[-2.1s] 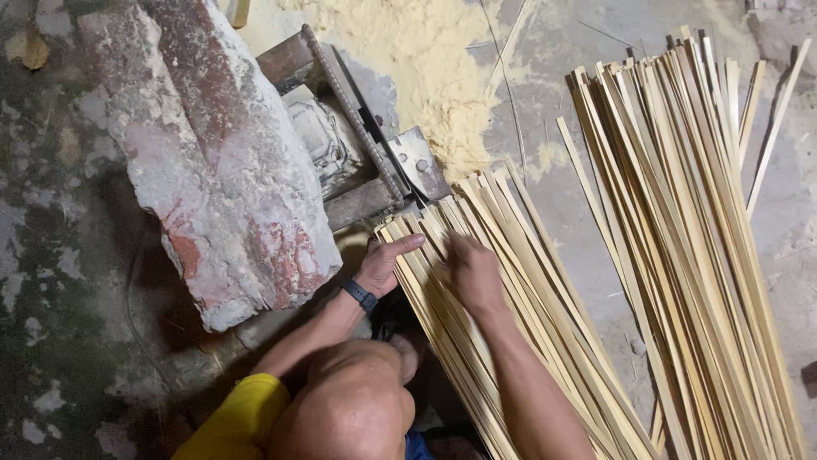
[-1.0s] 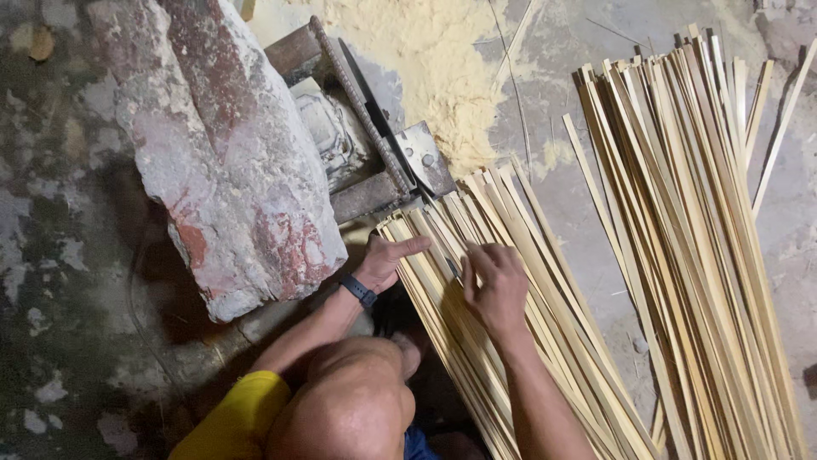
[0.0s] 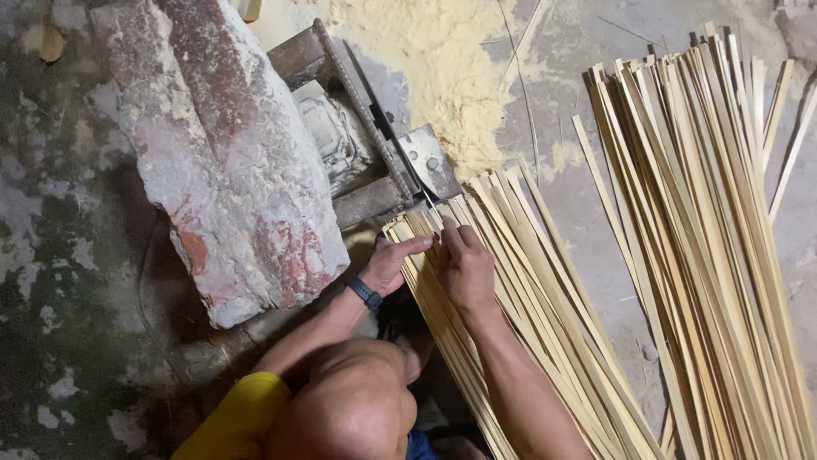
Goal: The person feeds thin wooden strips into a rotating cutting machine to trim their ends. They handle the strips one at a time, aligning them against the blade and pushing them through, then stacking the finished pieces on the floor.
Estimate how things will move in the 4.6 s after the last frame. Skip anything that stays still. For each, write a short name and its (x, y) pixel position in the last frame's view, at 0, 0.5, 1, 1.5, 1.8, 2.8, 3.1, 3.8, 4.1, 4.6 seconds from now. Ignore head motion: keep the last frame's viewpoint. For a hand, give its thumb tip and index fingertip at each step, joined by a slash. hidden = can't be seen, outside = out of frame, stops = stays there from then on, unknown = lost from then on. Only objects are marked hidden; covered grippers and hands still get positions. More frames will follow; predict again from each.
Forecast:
right hand: (444, 246)/(443, 217) (462, 284)/(468, 264) (437, 242)/(440, 215) (457, 293)/(461, 278) (467, 293)/(466, 278) (446, 256)/(449, 222) (471, 286)/(476, 263) (468, 266)/(465, 247) (465, 281)/(460, 276) (462, 260)/(452, 229)

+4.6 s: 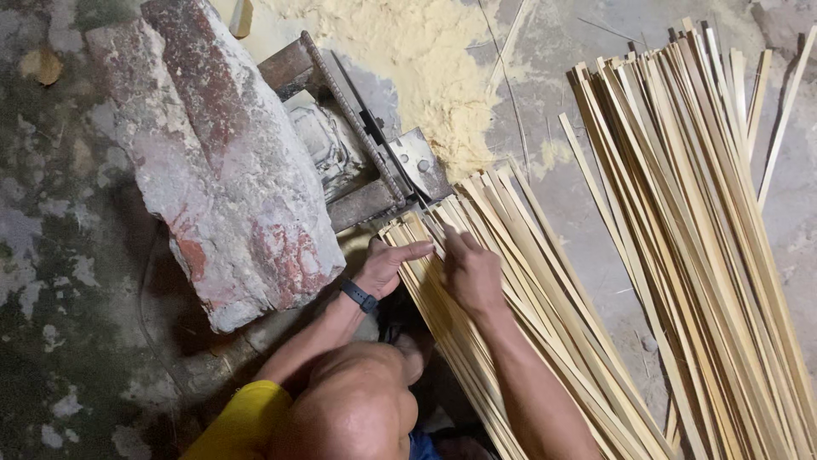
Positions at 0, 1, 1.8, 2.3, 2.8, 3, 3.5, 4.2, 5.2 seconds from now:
left hand: (425, 249)/(425, 244) (409, 265)/(422, 226) (420, 254)/(431, 236) (420, 251)/(424, 236) (422, 252)/(429, 243) (423, 249)/(429, 243) (421, 246)/(428, 240) (419, 249)/(424, 239) (421, 247)/(423, 232)
right hand: (456, 257)/(445, 227) (468, 262)/(460, 238) (468, 285)/(464, 273) (447, 244)/(439, 216) (459, 285)/(460, 269) (459, 289)/(456, 277) (467, 285)/(466, 279) (450, 259)/(447, 246) (443, 248)/(437, 227)

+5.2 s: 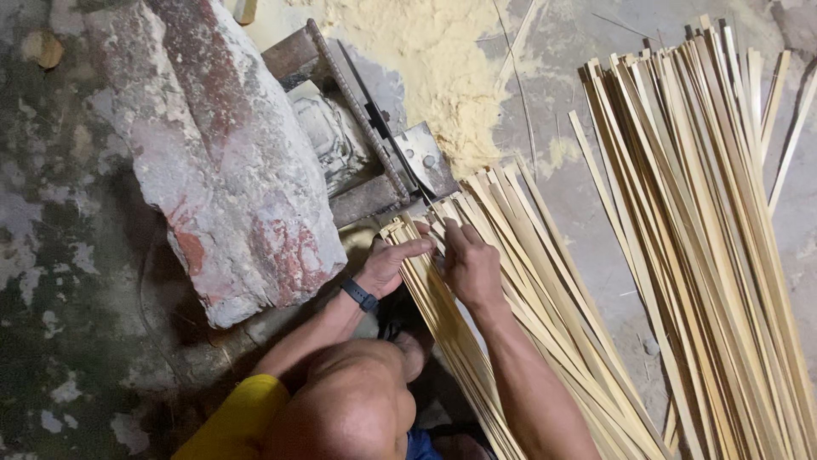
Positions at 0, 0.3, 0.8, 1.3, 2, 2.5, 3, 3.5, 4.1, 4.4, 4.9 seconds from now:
right hand: (448, 248)/(442, 226) (493, 272)/(478, 259) (458, 288)/(455, 280) (469, 289)/(464, 275) (456, 251)/(451, 232) (465, 290)/(473, 267) (458, 259)/(455, 243) (452, 247)/(448, 225) (446, 241)/(443, 231) (462, 253)/(458, 236) (448, 240)/(442, 227)

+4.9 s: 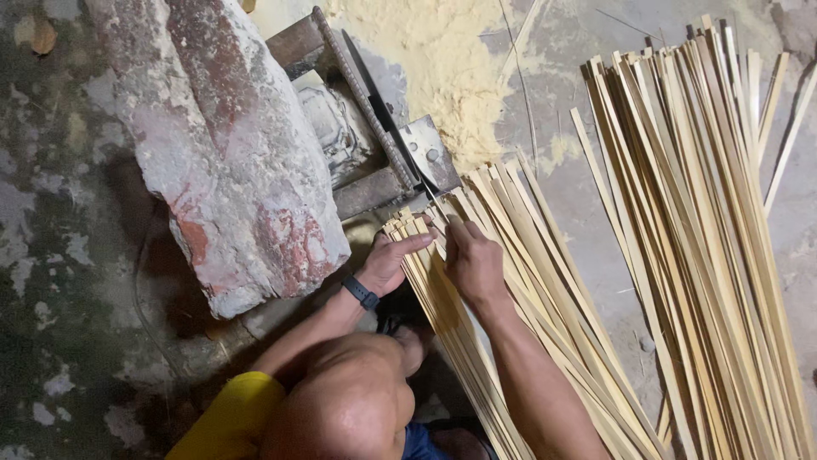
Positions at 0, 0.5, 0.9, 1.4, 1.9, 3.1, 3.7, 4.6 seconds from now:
right hand: (453, 235)/(447, 222) (464, 283)/(468, 266) (439, 231)/(445, 219) (461, 292)/(466, 276) (463, 268)/(463, 251) (444, 241)/(446, 216) (454, 251)/(450, 230) (458, 264)/(457, 259)

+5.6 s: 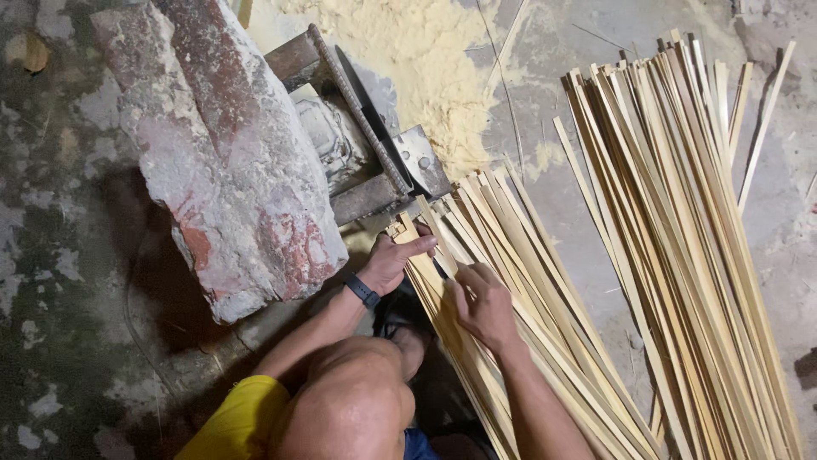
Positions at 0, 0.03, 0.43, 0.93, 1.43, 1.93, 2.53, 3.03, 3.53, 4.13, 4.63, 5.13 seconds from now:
bundle of thin wooden strips: (457, 335) (457, 334) (453, 331) (468, 348) (454, 334) (458, 338) (459, 337) (458, 333) (457, 340) (453, 334) (455, 338) (463, 336)
left hand: (430, 241)/(429, 236) (431, 240)/(430, 235) (416, 228)/(423, 240) (420, 231)/(427, 239) (422, 244)/(425, 234) (424, 235)/(428, 231) (424, 246)/(427, 229) (419, 251)/(424, 226) (419, 250)/(419, 238) (406, 250)/(413, 236) (423, 240)/(427, 231) (427, 234)/(430, 232)
right hand: (458, 277)/(458, 259) (457, 277)/(456, 260) (439, 251)/(440, 233) (459, 295)/(459, 281) (442, 255)/(445, 219) (466, 283)/(467, 267) (458, 253)/(453, 232) (458, 265)/(452, 232) (459, 286)/(460, 264) (461, 271)/(460, 272) (457, 263)/(456, 250) (476, 270)/(478, 257)

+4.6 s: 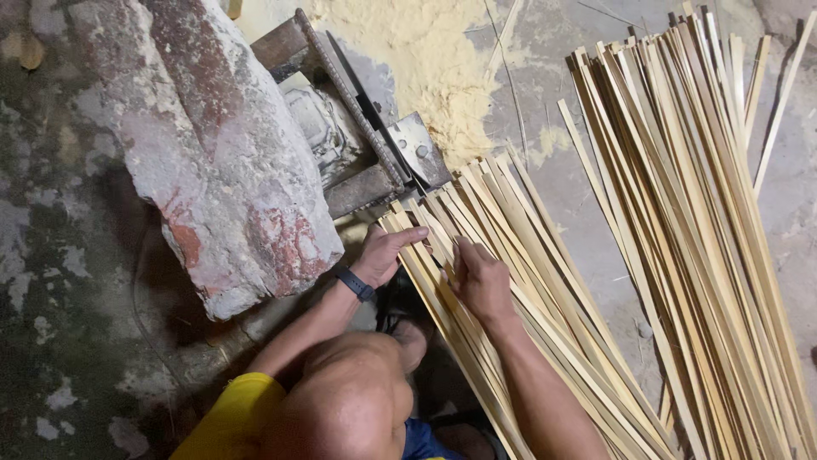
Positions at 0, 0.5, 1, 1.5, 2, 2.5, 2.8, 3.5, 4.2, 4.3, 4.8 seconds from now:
right hand: (457, 257)/(455, 243) (475, 263)/(478, 250) (444, 230)/(440, 224) (455, 278)/(454, 266) (442, 234)/(438, 205) (456, 266)/(450, 246) (439, 240)/(437, 211) (448, 238)/(443, 224) (451, 253)/(451, 235) (453, 251)/(452, 239) (447, 232)/(446, 227)

